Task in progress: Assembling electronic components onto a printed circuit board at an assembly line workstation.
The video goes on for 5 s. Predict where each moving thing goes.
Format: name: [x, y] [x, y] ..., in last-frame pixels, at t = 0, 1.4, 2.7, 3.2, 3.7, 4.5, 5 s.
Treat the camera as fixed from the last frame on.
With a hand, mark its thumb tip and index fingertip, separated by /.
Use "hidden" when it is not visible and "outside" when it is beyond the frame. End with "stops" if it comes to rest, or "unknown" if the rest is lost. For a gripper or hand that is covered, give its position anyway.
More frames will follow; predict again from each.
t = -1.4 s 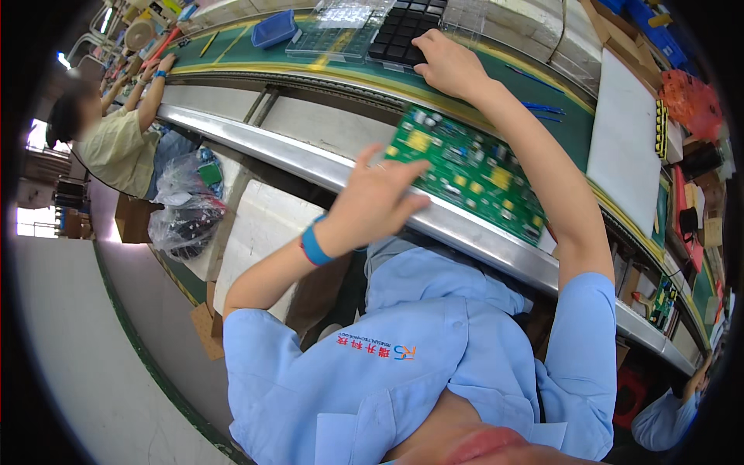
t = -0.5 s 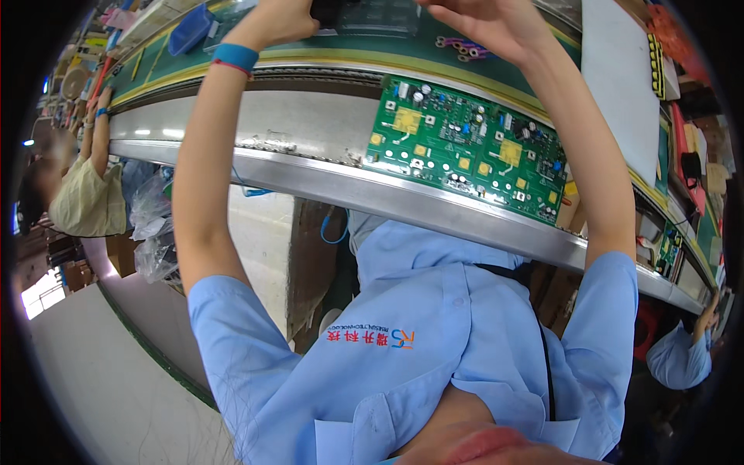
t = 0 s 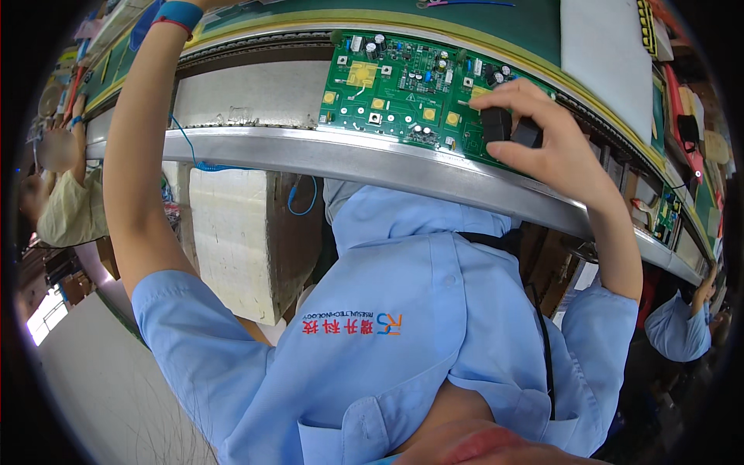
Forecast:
black cube relay: [496, 123] [480, 141] stops
black cube relay: [527, 133] [545, 150] [522, 155] stops
blue wire with ring terminal: hidden hidden hidden hidden hidden outside [468, 47]
bunch of blue wires with ring terminals: [465, 3] [465, 3] [465, 3] [465, 3] outside outside outside
left hand: outside [385, 138]/[415, 106] [335, 128]/[357, 92] [345, 114]/[368, 78] outside outside [458, 45]/[467, 41]
right hand: [497, 144]/[479, 103] [531, 176]/[529, 130] [545, 156]/[546, 103] [574, 123]/[576, 84] [612, 100]/[618, 76] [642, 44]/[652, 37] [646, 47]/[658, 45]

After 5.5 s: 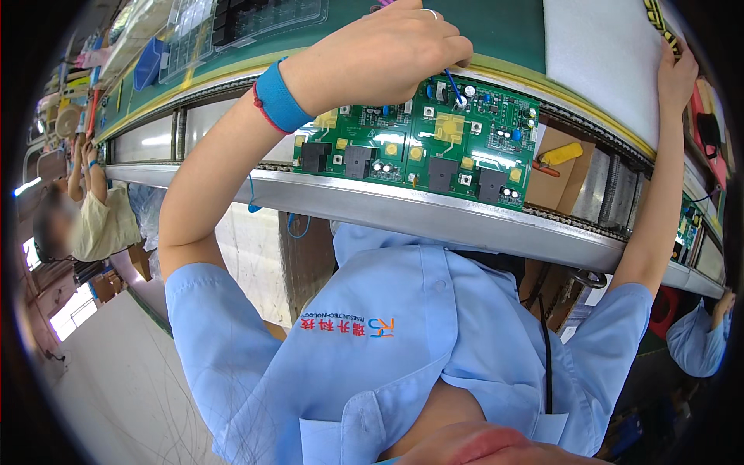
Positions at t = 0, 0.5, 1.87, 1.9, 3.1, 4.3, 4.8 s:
green printed circuit board: [416, 137] [416, 137] [416, 137] [416, 137] [416, 137] [544, 156] [627, 189]
blue wire with ring terminal: [448, 73] [464, 76] [411, 28] stops
blue wire with ring terminal: hidden hidden [311, 59] [308, 66] [284, 57] [436, 46] [436, 46]
small yellow and black transformer: [652, 42] [628, 44] [534, 119] [532, 118] hidden [625, 162] [625, 162]
small yellow and black transformer: hidden hidden [575, 119] [573, 117] [415, 80] [539, 120] [539, 120]
left hand: [434, 64]/[447, 61] [447, 69]/[462, 61] [299, 52]/[295, 53] [298, 53]/[295, 55] [263, 83]/[257, 66] [417, 124]/[429, 111] [190, 445]/[189, 429]

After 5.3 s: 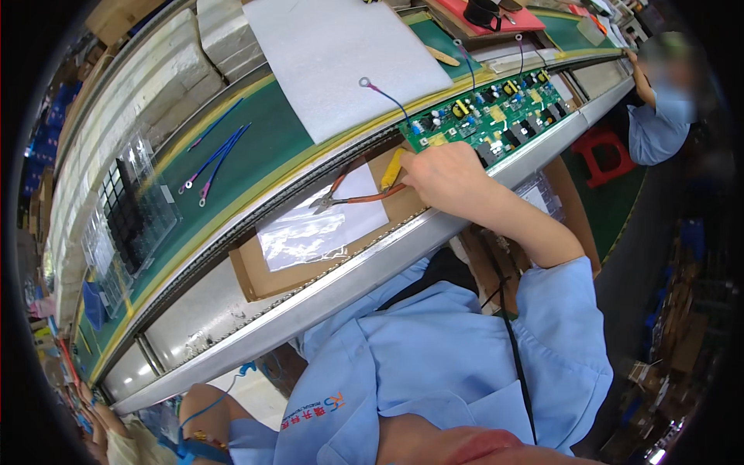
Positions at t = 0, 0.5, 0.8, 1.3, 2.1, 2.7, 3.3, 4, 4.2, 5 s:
green printed circuit board: [491, 123] [530, 104] [558, 92] [557, 84] stops
bunch of blue wires with ring terminals: [216, 160] [216, 160] [216, 160] [216, 160] [228, 163] [227, 157] [231, 150] [217, 165] [219, 165] [223, 154]
right hand: [409, 179]/[417, 169] [469, 142]/[478, 133] [519, 119]/[526, 102] [473, 59]/[477, 52] [363, 80]/[359, 71] [363, 81]/[358, 72] [360, 78]/[356, 68] [365, 75]/[357, 66] [366, 78]/[360, 69] [359, 87]/[352, 78]

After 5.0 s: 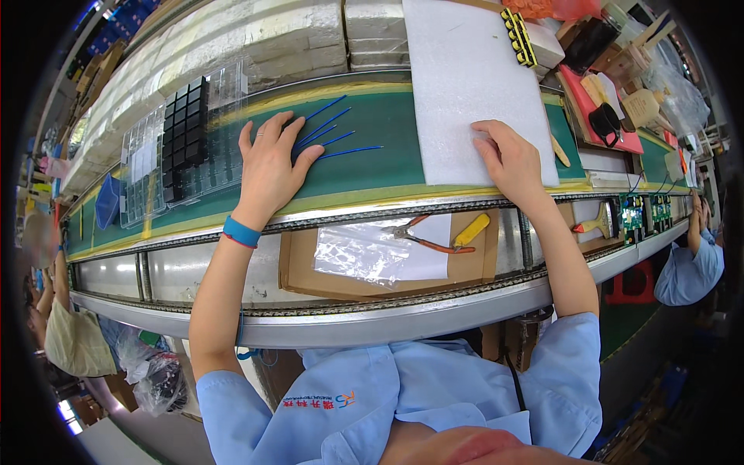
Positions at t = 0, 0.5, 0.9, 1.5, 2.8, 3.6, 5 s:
bunch of blue wires with ring terminals: [320, 135] [320, 140] [322, 139] [320, 139] [322, 153] stops
left hand: [315, 148]/[299, 120] [325, 155]/[324, 130] [325, 171]/[324, 163] [327, 160]/[321, 141] [323, 147]/[312, 112] [323, 150]/[311, 118] [323, 151]/[314, 118]
right hand: [480, 142]/[478, 130] [483, 140]/[481, 128] [479, 142]/[478, 130] [482, 140]/[480, 127] [484, 140]/[482, 127] [537, 75]/[532, 58] [534, 37]/[532, 25]

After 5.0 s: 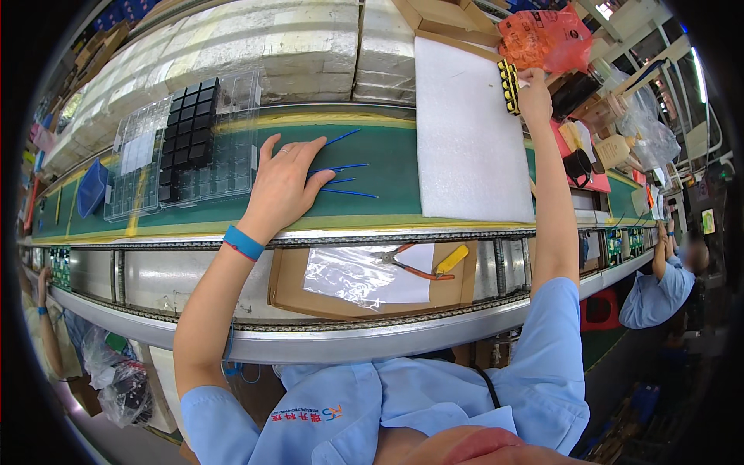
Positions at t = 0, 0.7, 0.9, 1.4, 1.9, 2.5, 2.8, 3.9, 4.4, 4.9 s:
white foam sheet: [472, 134] [472, 134] [472, 134] [472, 134] [484, 136] [482, 131] [480, 127] [483, 134] [473, 113] [471, 116]
left hand: [327, 173]/[323, 140] [329, 173]/[324, 140] [329, 174]/[324, 141] [303, 153]/[312, 129] [304, 145]/[303, 122] [323, 168]/[315, 145] [326, 205]/[314, 161] [312, 207]/[305, 184] [309, 196]/[313, 174] [300, 200]/[310, 178]
right hand: [525, 87]/[525, 75] [517, 72]/[519, 61] [521, 71]/[524, 63] [459, 158]/[450, 139] [455, 202]/[460, 188] [435, 164]/[436, 155] [431, 198]/[428, 180] [435, 204]/[435, 194] [432, 183]/[429, 177] [430, 202]/[425, 189]

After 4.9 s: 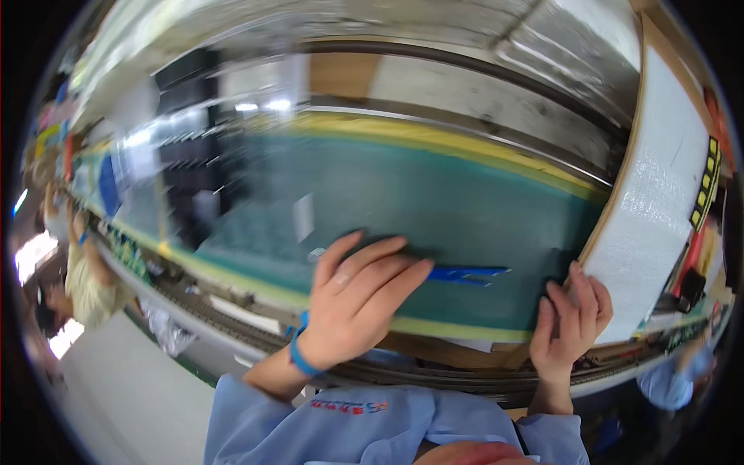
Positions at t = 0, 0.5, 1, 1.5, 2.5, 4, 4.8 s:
bunch of blue wires with ring terminals: [439, 273] [443, 281] [439, 293] [439, 293] [435, 312] [434, 254] [434, 254]
white foam sheet: [651, 198] [656, 252] [659, 247] [647, 269] [654, 247] [641, 284] [640, 269]
shallow cardboard tool tray: hidden hidden hidden hidden hidden [463, 317] [457, 299]
left hand: [398, 285]/[419, 265] [409, 319]/[415, 300] [399, 313]/[418, 306] [394, 311]/[417, 297] [404, 322]/[411, 307] [403, 330]/[385, 309] [352, 283]/[380, 256]
right hand: [548, 304]/[553, 288] [554, 326]/[584, 304] [578, 323]/[612, 297] [569, 323]/[604, 299] [555, 334]/[551, 317] [577, 275]/[606, 262] [576, 263]/[593, 249]

